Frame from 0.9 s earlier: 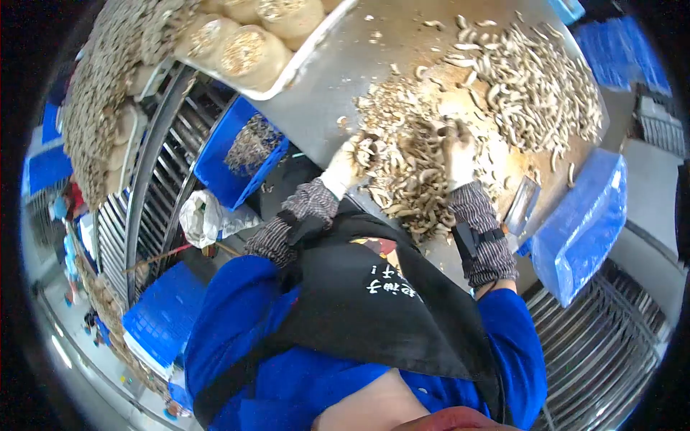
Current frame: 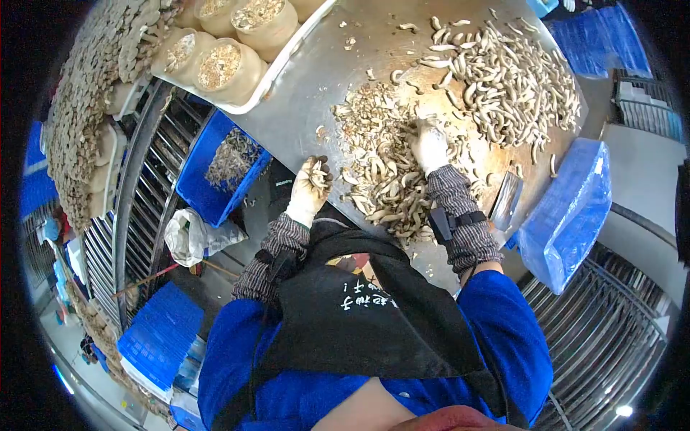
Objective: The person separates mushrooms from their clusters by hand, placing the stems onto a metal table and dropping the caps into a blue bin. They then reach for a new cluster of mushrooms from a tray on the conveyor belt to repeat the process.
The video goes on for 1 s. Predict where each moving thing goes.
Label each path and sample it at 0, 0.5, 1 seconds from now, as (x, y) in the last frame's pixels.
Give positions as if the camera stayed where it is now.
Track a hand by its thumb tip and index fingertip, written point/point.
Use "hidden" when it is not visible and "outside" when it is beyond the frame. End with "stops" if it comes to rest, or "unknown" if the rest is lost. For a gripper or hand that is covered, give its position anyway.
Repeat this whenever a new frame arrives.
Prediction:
handful of brown mushroom scraps: (320, 175) (370, 163) (337, 159)
pale curved mushroom stem: hidden (393, 148) (495, 117)
left hand: (309, 159)/(322, 160) (365, 148)/(377, 153) (331, 142)/(340, 144)
right hand: (410, 131)/(418, 121) (404, 143)/(393, 145) (498, 115)/(487, 111)

